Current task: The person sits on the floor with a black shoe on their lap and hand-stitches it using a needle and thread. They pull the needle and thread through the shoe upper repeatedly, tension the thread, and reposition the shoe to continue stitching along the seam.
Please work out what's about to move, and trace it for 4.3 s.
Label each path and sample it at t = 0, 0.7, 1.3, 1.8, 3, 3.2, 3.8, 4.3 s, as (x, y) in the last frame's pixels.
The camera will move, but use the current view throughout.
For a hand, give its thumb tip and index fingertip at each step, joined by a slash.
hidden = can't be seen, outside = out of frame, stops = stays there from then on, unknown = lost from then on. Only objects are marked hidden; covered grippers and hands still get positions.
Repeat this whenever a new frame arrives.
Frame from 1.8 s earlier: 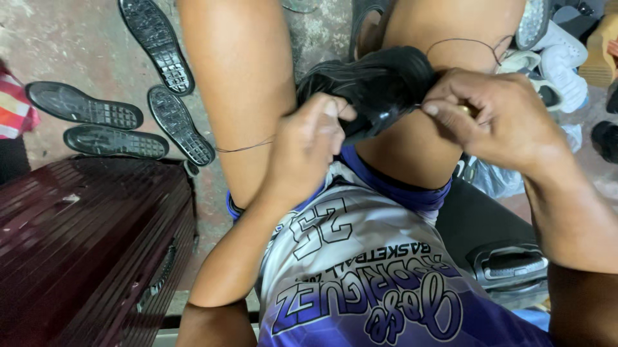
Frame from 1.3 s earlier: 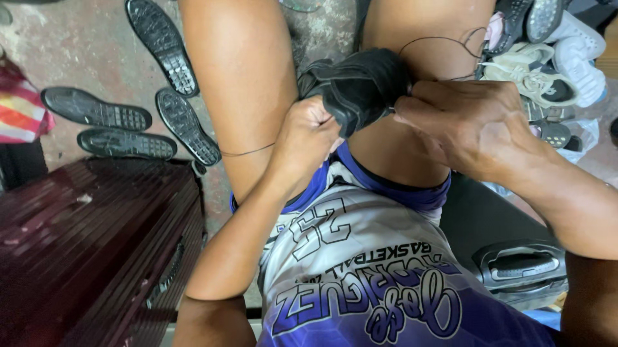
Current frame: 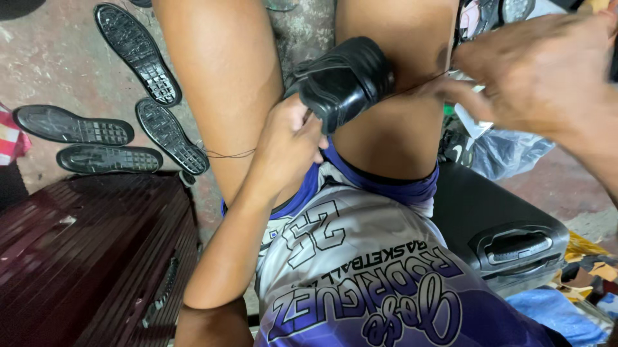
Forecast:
black shoe: (343, 83) (355, 71) (355, 71) (355, 71) (324, 96) (325, 89) stops
brass-handled stitching needle: (454, 75) (439, 94) (444, 109) hidden (407, 107) (384, 91) (405, 108) (407, 100)
black thread: (410, 90) (416, 86) (383, 129) (396, 114) (270, 151) (254, 154) (230, 104) (258, 101)
left hand: (322, 110)/(331, 113) (392, 114)/(395, 96) (382, 130)/(395, 38) (388, 145)/(371, 34) (292, 165)/(261, 189) (200, 168)/(188, 210) (303, 126)/(279, 114) (276, 121)/(269, 139)
right hand: (443, 93)/(485, 67) (415, 119)/(441, 91) (405, 126)/(413, 113) unknown

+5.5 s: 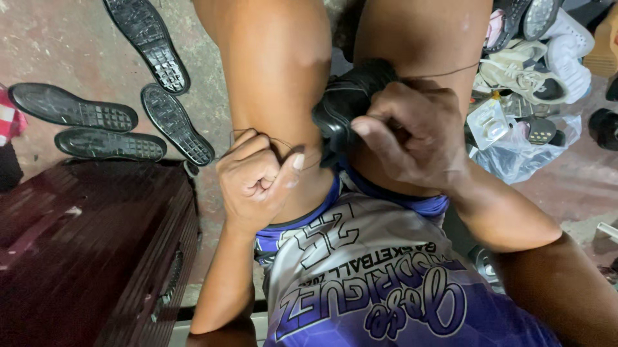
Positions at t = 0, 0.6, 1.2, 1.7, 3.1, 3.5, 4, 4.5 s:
black shoe: (350, 101) (364, 106) (380, 101) (376, 104) (366, 92) (370, 97) (369, 102) (402, 101)
brass-handled stitching needle: hidden (466, 112) (449, 140) (432, 137) (415, 114) (435, 112) (462, 110) (531, 125)
black thread: (304, 159) (277, 136) (263, 148) (263, 148) (263, 148) (263, 148) (221, 181) (198, 126)
left hand: (302, 154)/(262, 185) (170, 131)/(164, 129) (377, 127)/(367, 119) (377, 132)/(363, 130) (382, 136)/(367, 128) (386, 144)/(370, 141) (303, 175)/(293, 175) (150, 193)/(127, 183)
right hand: (362, 118)/(382, 124) (494, 62)/(476, 76) (435, 130)/(425, 113) (432, 139)/(421, 117) (453, 130)/(423, 108) (431, 131)/(423, 114) (457, 109)/(458, 102) (508, 117)/(512, 117)

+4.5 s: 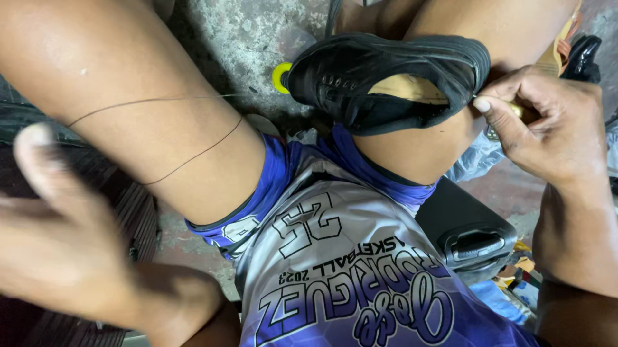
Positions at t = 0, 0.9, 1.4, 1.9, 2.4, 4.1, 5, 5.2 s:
black shoe: (386, 82) (376, 84) (371, 81) (382, 77) (379, 81) (416, 86) (416, 86) (387, 88)
brass-handled stitching needle: (507, 108) (460, 125) (424, 112) (433, 101) (494, 82) hidden (481, 104) (434, 112)
black thread: (164, 99) (247, 79) (246, 74) (251, 59) (442, 85) (420, 117) (435, 100) (274, 100)
left hand: (104, 167)/(75, 153) (359, 104)/(359, 115) (360, 111)/(370, 109) (370, 106)/(374, 103) (344, 115)/(359, 103) (428, 149)/(430, 42) (335, 116)/(335, 91) (304, 129)/(266, 159)
right hand: (486, 100)/(489, 100) (443, 115)/(448, 110) (430, 121)/(427, 107) (428, 111)/(461, 105) (498, 99)/(548, 102) (538, 71)/(551, 54) (461, 124)/(471, 70) (392, 136)/(422, 77)

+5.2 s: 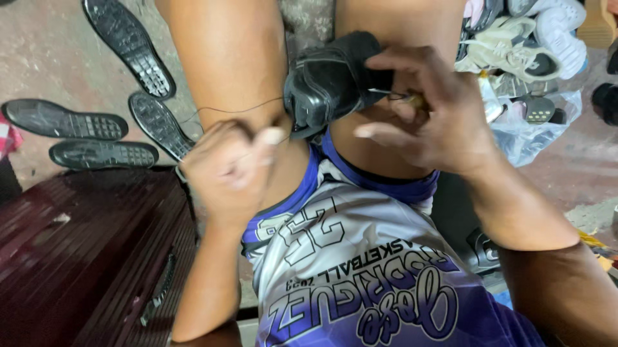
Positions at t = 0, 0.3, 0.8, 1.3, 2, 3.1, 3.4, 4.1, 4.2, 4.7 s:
black shoe: (333, 81) (325, 82) (326, 83) (327, 78) (331, 83) (322, 79) (319, 79) (336, 58) (331, 50) (323, 57)
brass-handled stitching needle: (408, 97) (394, 89) (404, 81) (387, 93) (430, 101) (357, 95) (376, 75) (469, 102) (437, 119) (408, 115)
black thread: (251, 108) (262, 132) (265, 104) (253, 125) (388, 101) (288, 148) (289, 136) (224, 137) (223, 142) (223, 142)
left hand: (270, 133)/(238, 166) (233, 129)/(220, 125) (234, 116)/(220, 125) (105, 162)/(107, 201) (293, 111)/(277, 127) (300, 121)/(274, 149) (294, 122)/(270, 151) (357, 94)/(351, 86) (351, 92)/(345, 81) (341, 93)/(338, 77)
right hand: (367, 129)/(388, 63) (350, 112)/(370, 62) (357, 102)/(374, 63) (349, 107)/(368, 58) (386, 136)/(405, 56) (326, 97)/(354, 101) (342, 69)/(366, 81) (458, 94)/(440, 70) (423, 107)/(412, 85) (399, 106)/(382, 84)

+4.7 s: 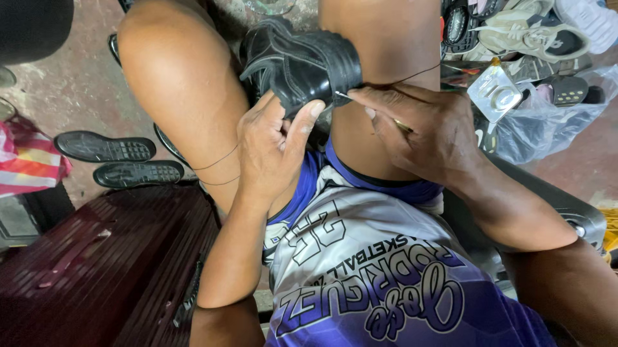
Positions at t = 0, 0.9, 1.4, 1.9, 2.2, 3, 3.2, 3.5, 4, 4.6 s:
black shoe: (301, 69) (305, 54) (305, 56) (296, 58) (318, 71) (318, 71) (309, 85) (316, 81) (324, 84) (336, 77)
brass-handled stitching needle: (388, 118) (359, 90) (376, 88) (394, 85) (406, 83) (402, 88) (374, 99) (364, 104) (358, 108) (377, 99)
black thread: (217, 162) (217, 162) (217, 162) (217, 162) (241, 178) (185, 185) (217, 164) (231, 159) (234, 155) (241, 149)
left hand: (317, 104)/(313, 88) (325, 117)/(322, 107) (331, 107)/(314, 107) (319, 121)/(298, 109) (204, 197)/(211, 202) (242, 165)/(254, 166) (284, 122)/(290, 115) (307, 109)/(315, 96) (314, 113)/(326, 99) (317, 115)/(324, 107)
right hand: (380, 109)/(357, 90) (375, 120)/(360, 87) (367, 120)/(360, 90) (361, 88)/(358, 64) (391, 90)/(388, 81) (394, 82)/(393, 88) (376, 102)/(376, 94) (369, 112)/(363, 97) (366, 127)/(368, 107) (382, 101)/(411, 90)

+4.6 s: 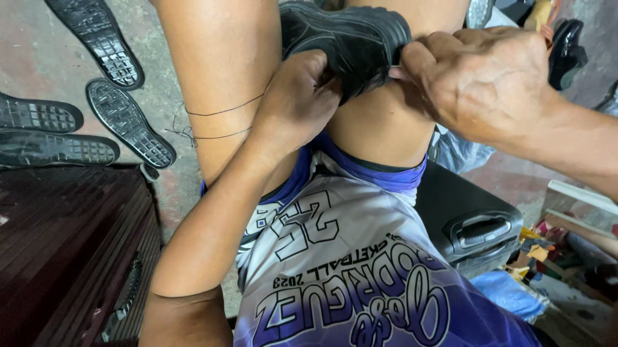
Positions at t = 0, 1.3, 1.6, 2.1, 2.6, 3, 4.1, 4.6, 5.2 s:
black shoe: (348, 46) (355, 65) (355, 65) (355, 65) (355, 65) (355, 65) (350, 14) (344, 17) (339, 29)
brass-handled stitching needle: (398, 69) (394, 83) (429, 109) (439, 119) (448, 129) (456, 137) (460, 94) (468, 87) (467, 91)
black thread: (227, 111) (334, 81) (312, 87) (366, 100) (412, 112) (412, 128) (406, 123) (305, 107) (233, 80)
left hand: (325, 83)/(333, 75) (349, 65)/(346, 53) (312, 93)/(315, 29) unknown
right hand: (404, 72)/(436, 63) (389, 87)/(407, 49) (419, 122)/(422, 115) (468, 84)/(464, 65) unknown

